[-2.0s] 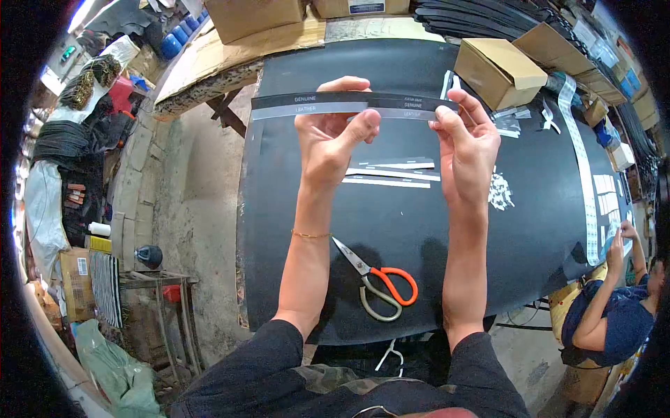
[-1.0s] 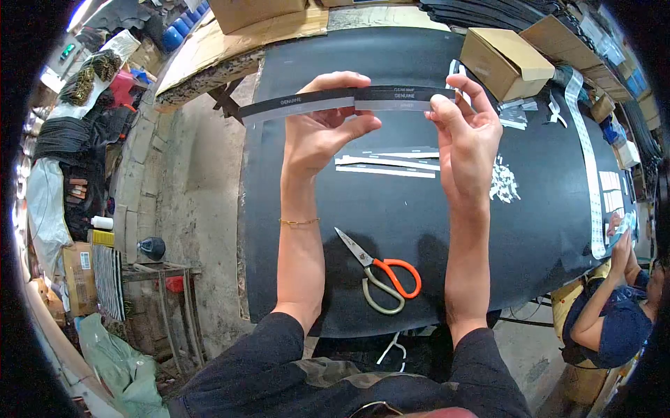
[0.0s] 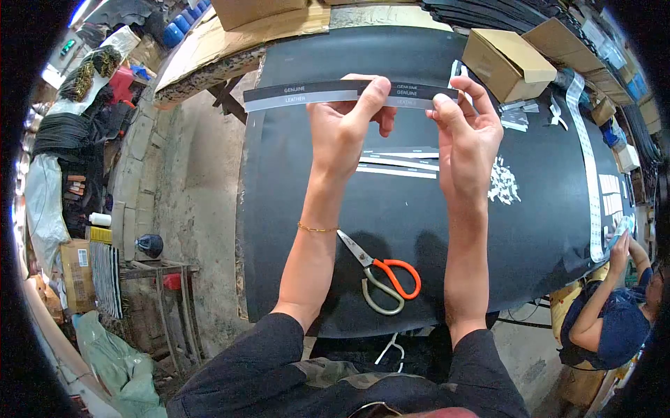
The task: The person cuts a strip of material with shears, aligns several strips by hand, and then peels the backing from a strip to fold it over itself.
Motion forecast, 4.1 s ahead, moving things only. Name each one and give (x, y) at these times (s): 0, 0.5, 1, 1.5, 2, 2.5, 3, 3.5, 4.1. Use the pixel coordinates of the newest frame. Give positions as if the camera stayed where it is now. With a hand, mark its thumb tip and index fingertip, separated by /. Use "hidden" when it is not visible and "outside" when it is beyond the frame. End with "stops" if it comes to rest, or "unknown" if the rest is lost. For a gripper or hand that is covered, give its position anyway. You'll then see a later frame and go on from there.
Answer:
short black and grey label strip: (403, 96) (399, 97) (397, 96) (392, 97) (403, 94) (406, 96) (391, 92) (385, 92) (398, 125)
long black and grey printed strip: (338, 91) (332, 89) (331, 90) (341, 84) (338, 82) (348, 74) (336, 76) (322, 76) (313, 98)
left hand: (383, 81)/(388, 85) (378, 80)/(379, 87) (374, 76)/(380, 87) (415, 96)/(415, 107) (398, 81)/(406, 104) (416, 94)/(428, 106) (425, 103)/(428, 110) (426, 103)/(427, 108) (450, 137)/(452, 139)
right hand: (435, 98)/(449, 79) (430, 102)/(439, 81) (429, 103)/(435, 85) (427, 104)/(434, 84) (439, 101)/(447, 83) (440, 100)/(446, 82) (438, 103)/(446, 82) (395, 270)/(405, 245) (386, 297)/(390, 264)

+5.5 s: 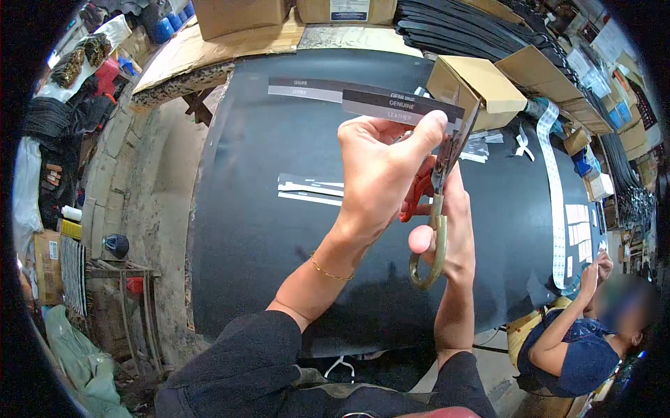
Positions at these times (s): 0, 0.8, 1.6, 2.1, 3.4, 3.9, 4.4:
scissors with orange and olive handles: (438, 188) (443, 189) (444, 184) (442, 181) (439, 252) (393, 285) (393, 285)
short black and grey label strip: (400, 109) (404, 111) (402, 112) (402, 112) (425, 149) (426, 254) (376, 340)
long black and grey printed strip: (337, 92) (346, 95) (342, 96) (347, 98) (414, 147) (405, 205) (402, 300)
left hand: (439, 121)/(441, 121) (443, 124)/(445, 127) (439, 122)/(442, 120) (435, 118)/(438, 117) (449, 157)/(446, 160) (432, 283)/(429, 277) (360, 368)/(347, 356)
right hand: (411, 251)/(423, 173) (412, 235)/(427, 178) (411, 214)/(428, 186) (407, 206)/(425, 182) (422, 247)/(448, 247) (469, 243)/(457, 218) (390, 330)/(430, 251)

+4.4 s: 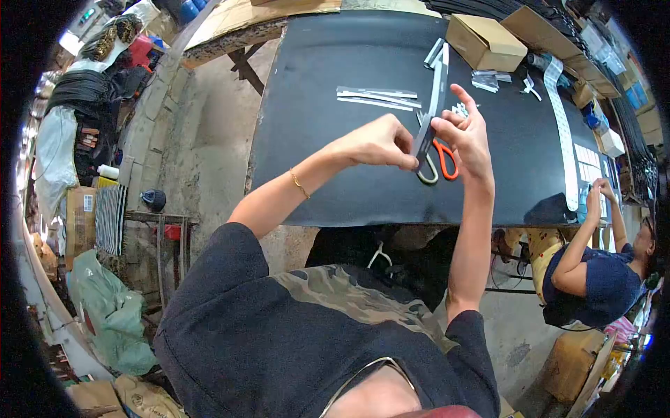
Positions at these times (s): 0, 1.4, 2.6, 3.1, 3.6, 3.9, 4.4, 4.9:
short black and grey label strip: (423, 144) (431, 150) (434, 157) (434, 157) (435, 157) (427, 152) (425, 151) (422, 148)
long black and grey printed strip: (435, 104) (470, 155) (469, 168) (470, 168) (470, 169) (467, 169) (465, 166) (462, 164)
left hand: (414, 166)/(402, 166) (438, 150)/(437, 144) (421, 143)/(424, 148) (421, 144)/(424, 148) (423, 144)/(423, 146) (436, 160)/(439, 156) (435, 159)/(436, 162) (439, 158)/(443, 160)
right hand: (432, 124)/(449, 90) (479, 164)/(516, 167) (457, 160)/(449, 165) (457, 162)/(449, 166) (455, 162)/(450, 162) stops

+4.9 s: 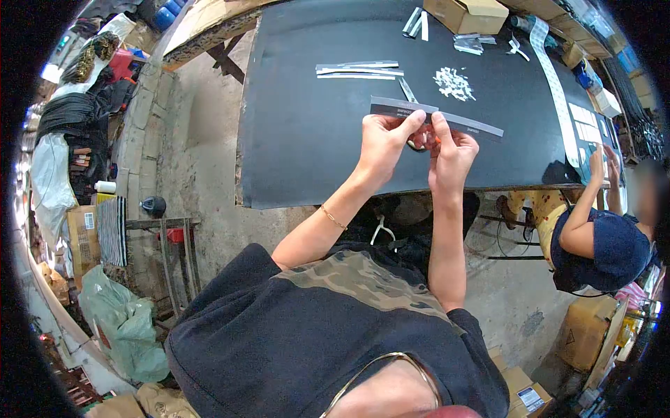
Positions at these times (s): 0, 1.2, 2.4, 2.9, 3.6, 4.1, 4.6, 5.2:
scissors with orange and olive handles: (412, 100) (412, 100) (412, 100) (412, 100) (419, 118) (416, 116) (450, 143) (445, 141)
short black and grey label strip: (402, 109) (398, 108) (406, 114) (405, 113) (395, 99) (405, 77) (407, 56) (428, 67)
long black and grey printed strip: (447, 120) (442, 121) (449, 125) (449, 124) (432, 108) (443, 86) (447, 65) (463, 78)
left hand: (421, 116)/(427, 118) (417, 114)/(424, 121) (383, 105)/(386, 106) (397, 111)/(408, 112) (412, 105)/(415, 111) (421, 80)/(425, 87) (425, 59)/(431, 69) (446, 73)/(448, 78)
right hand: (436, 117)/(432, 115) (434, 125)/(434, 107) (439, 120)/(434, 119) (438, 120)/(434, 120) (414, 140)/(427, 127) (420, 132)/(429, 109) (430, 157)/(440, 134) (427, 150)/(435, 137)

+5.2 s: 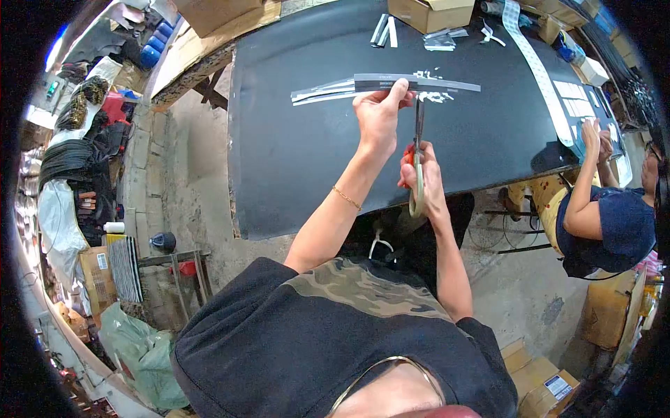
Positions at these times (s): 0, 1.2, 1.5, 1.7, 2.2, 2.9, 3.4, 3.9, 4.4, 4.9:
scissors with orange and olive handles: (418, 152) (420, 135) (413, 127) (406, 117) (379, 146) stops
short black and grey label strip: (384, 82) (391, 88) (388, 86) (384, 85) (332, 95) (443, 112) (446, 119) stops
long black and grey printed strip: (422, 85) (423, 91) (410, 89) (389, 86) (336, 94) (391, 100) (444, 39) (439, 42) stops
left hand: (403, 83)/(407, 88) (407, 92)/(410, 95) (402, 88)/(402, 91) (394, 88)/(397, 92) (345, 99)/(349, 100) (398, 114)/(387, 116) (426, 51)/(429, 50) (399, 38)/(393, 37) (325, 118)/(326, 115) (328, 117)/(329, 114)
right hand: (399, 165)/(408, 149) (409, 134)/(410, 139) (404, 120)/(404, 131) (399, 108)/(399, 123) (382, 159)/(392, 152) (443, 118)/(445, 117) (450, 123)/(450, 124) stops

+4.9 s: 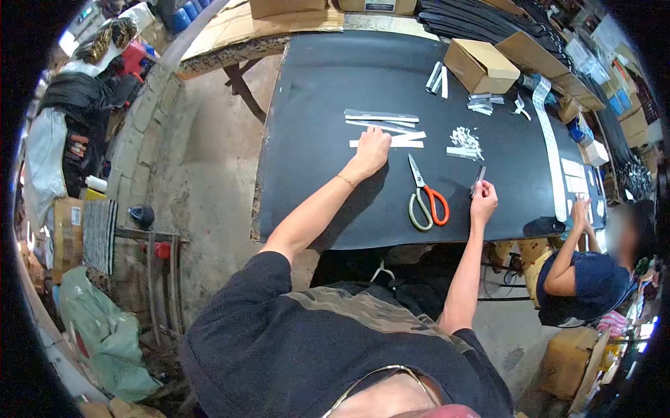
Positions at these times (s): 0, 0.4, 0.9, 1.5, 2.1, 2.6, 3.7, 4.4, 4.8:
left hand: (380, 146)/(381, 143) (381, 151)/(382, 148) (382, 147)/(383, 144) (382, 143)/(380, 142) (376, 140)/(373, 138) (379, 118)/(380, 114) (380, 133)/(385, 124) (419, 148)/(421, 139) (452, 153)/(447, 146)

